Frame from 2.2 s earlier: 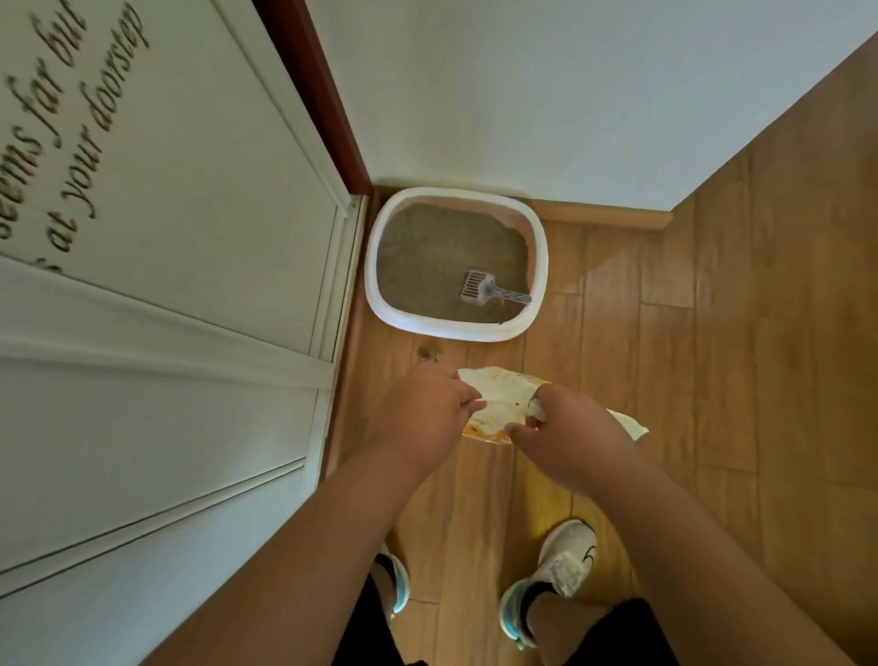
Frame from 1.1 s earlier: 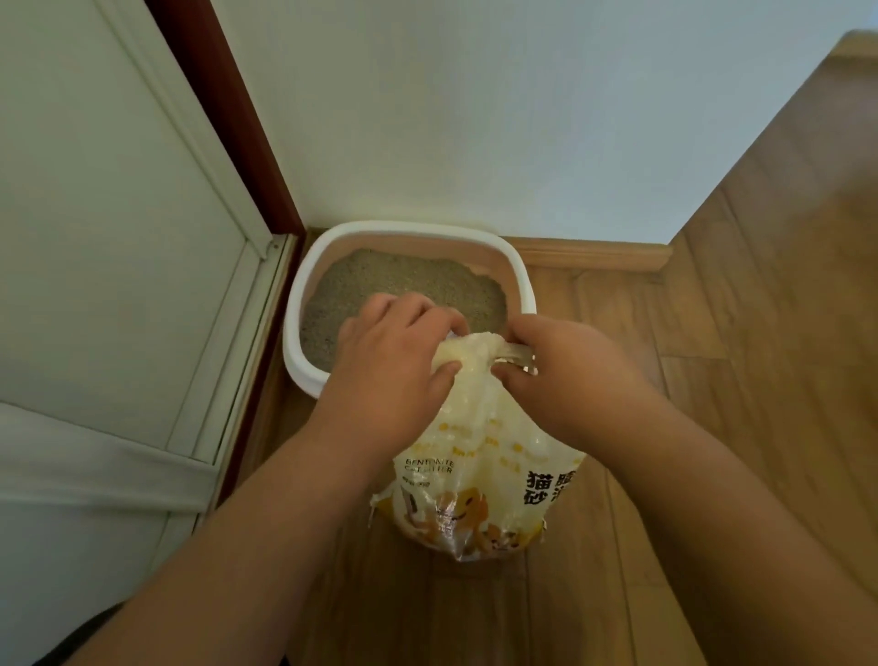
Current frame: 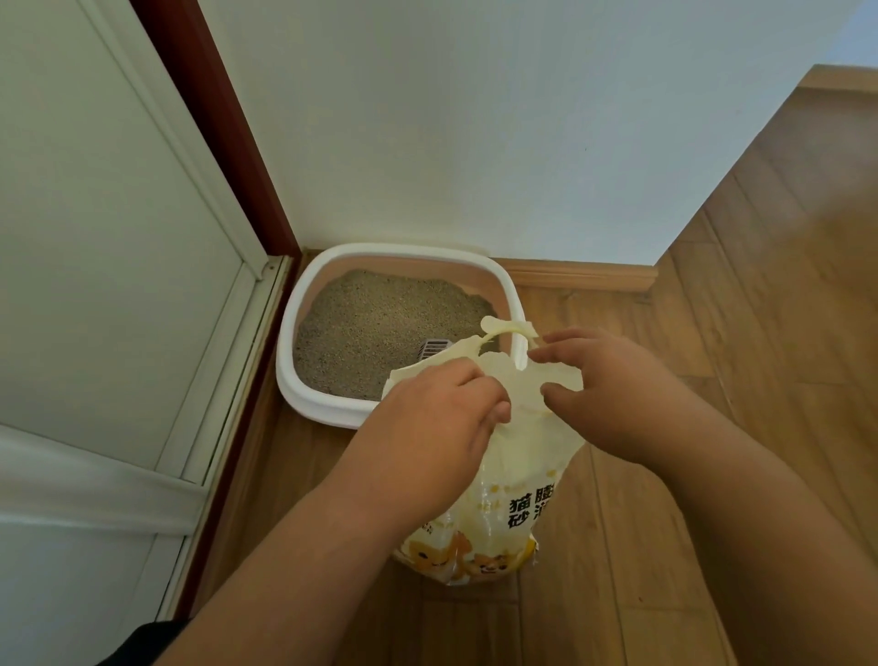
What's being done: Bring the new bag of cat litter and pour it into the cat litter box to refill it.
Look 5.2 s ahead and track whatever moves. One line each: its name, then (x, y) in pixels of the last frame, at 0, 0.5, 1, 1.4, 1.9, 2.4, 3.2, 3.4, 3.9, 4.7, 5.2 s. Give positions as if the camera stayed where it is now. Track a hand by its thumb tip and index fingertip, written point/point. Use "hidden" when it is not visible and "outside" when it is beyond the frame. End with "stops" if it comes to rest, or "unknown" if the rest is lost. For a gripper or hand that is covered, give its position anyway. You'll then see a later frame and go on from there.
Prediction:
yellow and white cat litter bag: (494, 470) (498, 477) (466, 451) (483, 455) (433, 422) (527, 488) (496, 498) (510, 496) (527, 448) (539, 447) (501, 406)
left hand: (501, 397)/(507, 406) (532, 442)/(516, 443) (479, 384)/(452, 400) (497, 388)/(496, 365) (530, 406)/(545, 374) (556, 371)/(536, 388) (539, 380)/(516, 396) (579, 385)/(551, 403) (641, 359)/(616, 380) (621, 316)/(599, 338) (519, 255)/(497, 289)
right hand: (540, 379)/(522, 342) (570, 358)/(529, 328) (556, 346)/(519, 329) (544, 361)/(525, 334) (574, 370)/(553, 340) (583, 372)/(541, 330) (549, 561)/(529, 495) (547, 553)/(532, 489) (573, 521)/(565, 460) (568, 533)/(560, 475) (556, 478)/(550, 460)

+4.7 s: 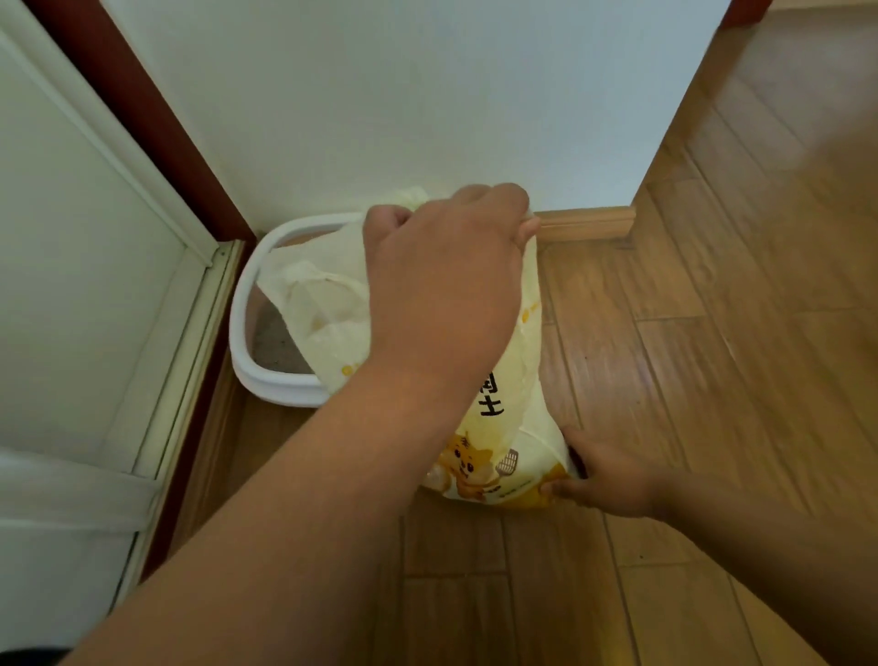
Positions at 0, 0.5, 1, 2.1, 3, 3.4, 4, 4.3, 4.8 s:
yellow and white cat litter bag: (487, 391) (434, 346) (422, 344) (410, 277) (403, 321) (403, 323) (401, 326) (401, 324) (425, 332)
left hand: (529, 202)/(512, 237) (406, 151)/(390, 198) (355, 171)/(351, 207) (270, 118)/(290, 129) (258, 216)/(277, 223) (261, 221)/(281, 224) (253, 227)/(271, 227) (259, 219)/(279, 224) (307, 189)/(321, 215)
right hand: (542, 489)/(534, 430) (516, 427)/(511, 410) (560, 415)/(536, 404) (557, 305)/(538, 304) (530, 311)/(517, 313) (518, 304)/(506, 304) (504, 295)/(493, 296) (526, 303)/(516, 303) (576, 353)/(558, 350)

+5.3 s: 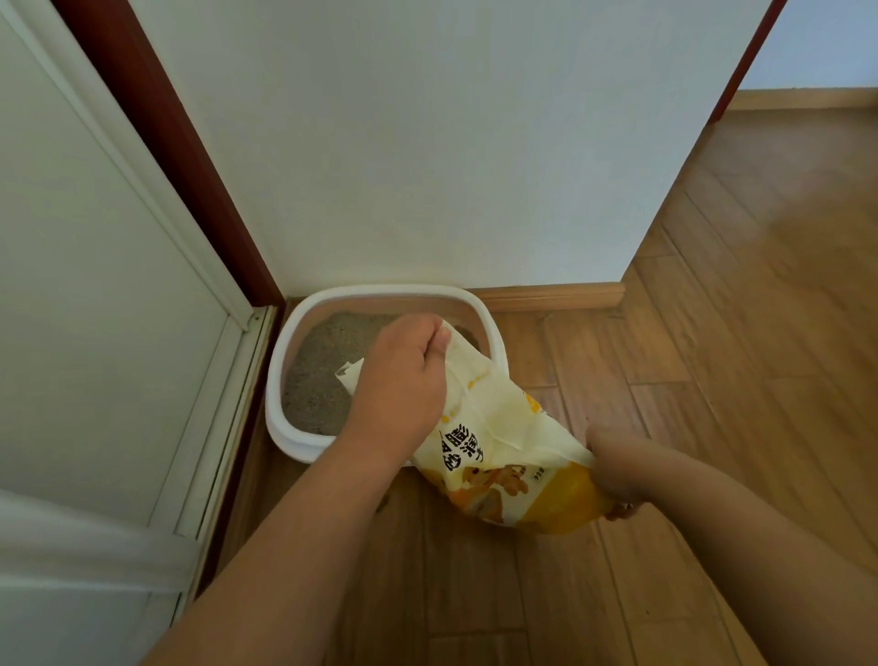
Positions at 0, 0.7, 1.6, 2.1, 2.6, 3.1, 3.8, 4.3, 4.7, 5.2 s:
yellow and white cat litter bag: (487, 437) (496, 451) (493, 454) (488, 449) (492, 442) (501, 441) (552, 428) (542, 423) (545, 423) (556, 448)
left hand: (439, 327)/(441, 349) (479, 340)/(482, 362) (497, 349)/(495, 354) (468, 374)/(473, 350) (366, 405)/(368, 397) (403, 392)/(407, 397) (451, 370)/(454, 371) (484, 373)/(485, 370) (507, 365)/(509, 359) (498, 360)/(502, 355)
right hand: (610, 478)/(598, 473) (482, 418)/(491, 343) (489, 368)/(471, 338) (507, 362)/(489, 358) (532, 353)/(517, 354) (560, 356)/(531, 348) (627, 374)/(591, 341) (556, 363)/(553, 379) (581, 341)/(577, 357) (572, 345)/(584, 350)

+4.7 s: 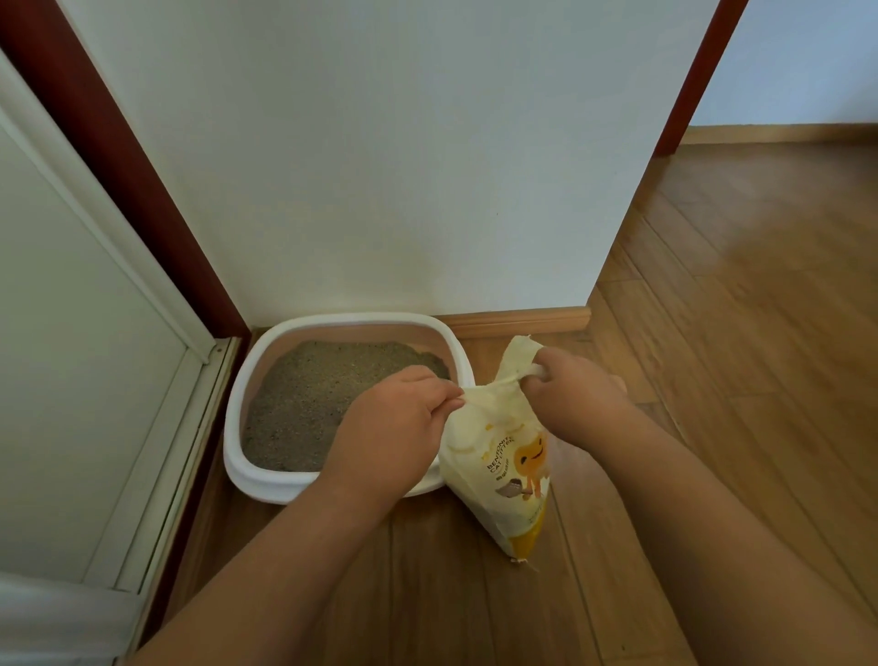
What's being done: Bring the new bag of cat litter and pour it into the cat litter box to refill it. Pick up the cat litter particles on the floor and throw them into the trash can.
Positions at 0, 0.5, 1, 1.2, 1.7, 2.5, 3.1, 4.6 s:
yellow and white cat litter bag: (499, 453) (511, 479) (494, 482) (486, 479) (526, 459) (558, 305) (535, 296) (486, 328)
left hand: (458, 394)/(462, 388) (448, 390)/(453, 384) (456, 384)/(449, 329) (469, 399)/(464, 360) (484, 364)/(492, 366) (504, 255)/(508, 259) (476, 244)/(470, 232) (319, 501)/(331, 482)
right hand: (534, 367)/(531, 383) (524, 372)/(536, 376) (505, 402)/(511, 401) (504, 407)/(513, 402) (556, 376)/(552, 365) (579, 232)/(577, 223) (541, 243)/(533, 189) (361, 512)/(360, 507)

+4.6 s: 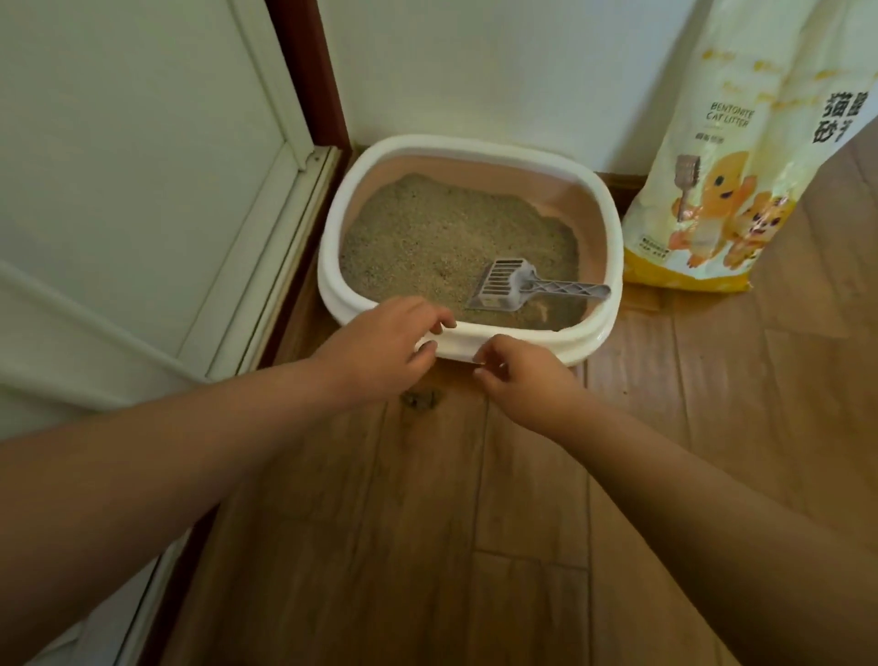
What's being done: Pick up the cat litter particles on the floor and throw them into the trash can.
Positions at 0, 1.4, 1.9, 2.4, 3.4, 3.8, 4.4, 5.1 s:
small grey litter clump: (410, 398) (465, 401) (430, 389) (386, 372) (381, 384) (400, 389) (396, 384) (400, 381)
small grey litter clump: (428, 400) (428, 400) (428, 400) (428, 400) (475, 420) (442, 365) (400, 369) (408, 369)
left hand: (437, 342)/(453, 325) (399, 336)/(429, 363) (401, 323)/(451, 342) (391, 325)/(434, 334) (380, 335)/(424, 349) (397, 341)/(436, 353) (404, 336)/(437, 345) (411, 335)/(447, 346)
right hand: (478, 369)/(475, 364) (464, 410)/(456, 394) (439, 390)/(441, 362) (452, 355)/(447, 343) (471, 425)/(468, 413) (440, 380)/(440, 353) (443, 355)/(445, 350) (476, 438)/(461, 413)

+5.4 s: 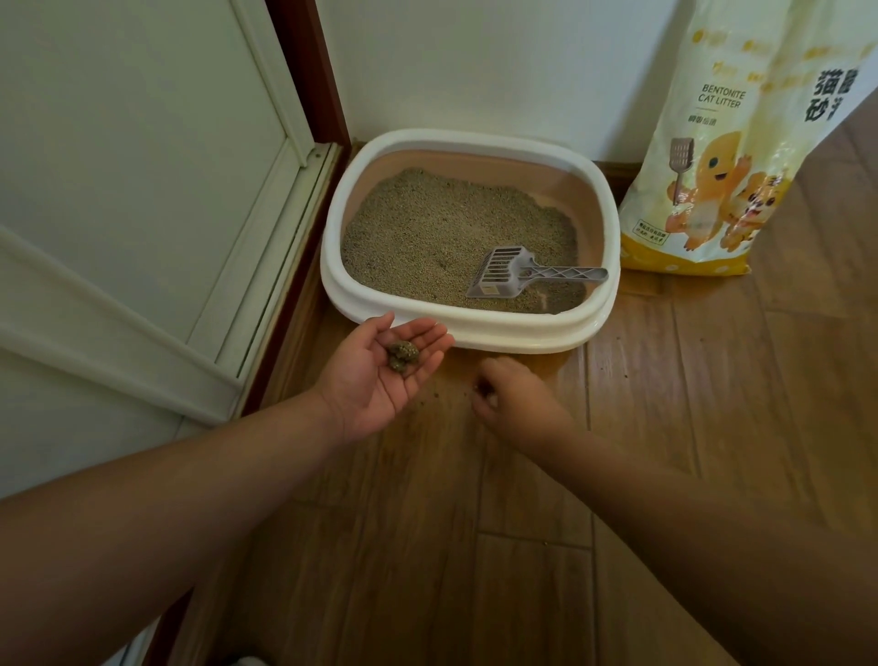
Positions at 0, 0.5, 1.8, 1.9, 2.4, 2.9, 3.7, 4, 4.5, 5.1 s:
small grey litter clump: (397, 361) (396, 360) (371, 330) (371, 330) (411, 347) (456, 277) (584, 78) outside hidden hidden
small grey litter clump: (405, 352) (401, 351) (370, 315) (370, 314) (414, 332) (463, 254) outside outside hidden hidden
small grey litter clump: (490, 400) (412, 356) (383, 331) (384, 329) (424, 348) (474, 276) (616, 70) outside hidden hidden
left hand: (399, 316)/(440, 327) (394, 312)/(438, 323) (374, 288)/(408, 292) (376, 287)/(410, 291) (416, 307)/(450, 312) (475, 268)/(516, 266) (585, 18)/outside outside unknown
right hand: (473, 394)/(475, 390) (433, 344)/(428, 332) (437, 407)/(425, 394) (436, 411)/(426, 399) (471, 361)/(469, 355) (473, 299)/(459, 271) outside outside unknown

